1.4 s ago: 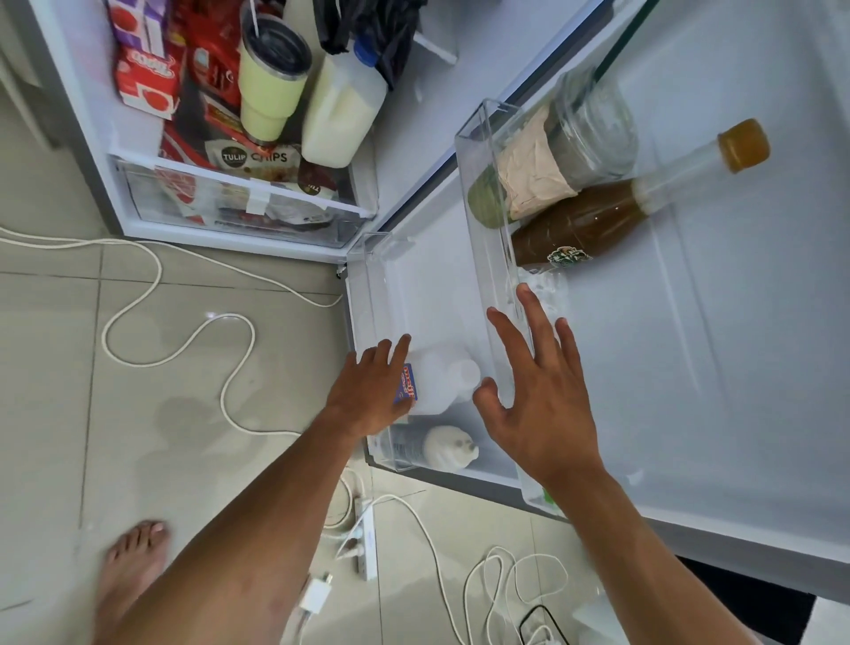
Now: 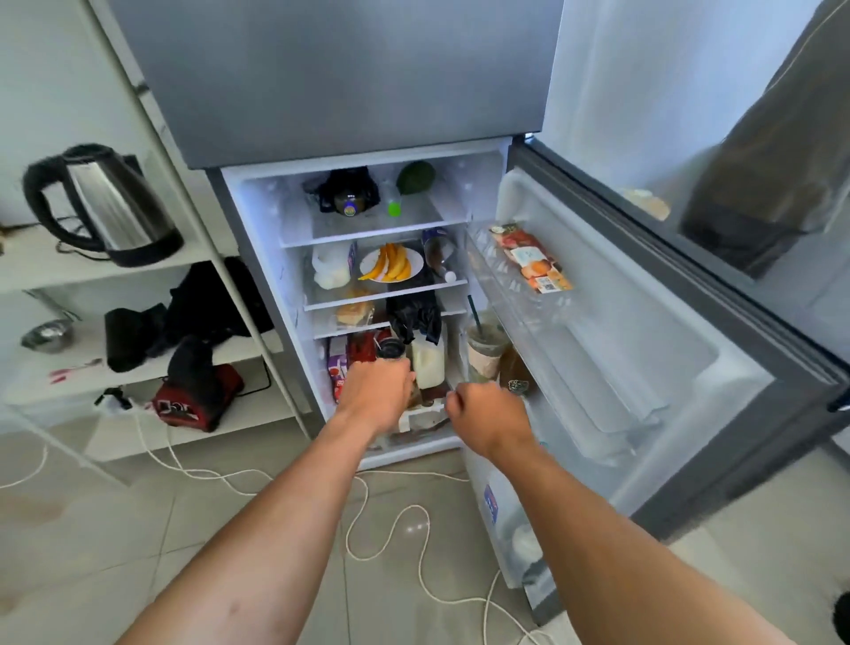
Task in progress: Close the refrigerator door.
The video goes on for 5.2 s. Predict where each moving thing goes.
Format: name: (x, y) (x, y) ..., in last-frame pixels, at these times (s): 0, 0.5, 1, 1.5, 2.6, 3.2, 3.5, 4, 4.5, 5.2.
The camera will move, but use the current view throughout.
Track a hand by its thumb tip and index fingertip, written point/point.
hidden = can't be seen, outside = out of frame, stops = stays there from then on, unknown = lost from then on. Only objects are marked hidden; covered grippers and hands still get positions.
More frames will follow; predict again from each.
gray lower refrigerator door: (591, 379) (591, 379) (585, 417) (556, 409) (436, 363) (413, 350) (408, 344) (404, 337) stops
left hand: (410, 368)/(401, 386) (499, 289)/(486, 295) (662, 460)/(643, 399) (584, 440)/(558, 419) (309, 268)/(311, 234) (243, 217)/(256, 192) (229, 199)/(236, 155) (227, 183)/(210, 104) (243, 168)/(212, 108) (241, 165)/(214, 115)
right hand: (454, 387)/(461, 401) (590, 257)/(586, 239) (768, 348)/(790, 285) (805, 303)/(739, 346) (404, 294)/(371, 252) (327, 254)/(321, 214) (309, 231)/(305, 199) (294, 214)/(292, 180) (291, 210)/(289, 168) (295, 208)/(291, 167)

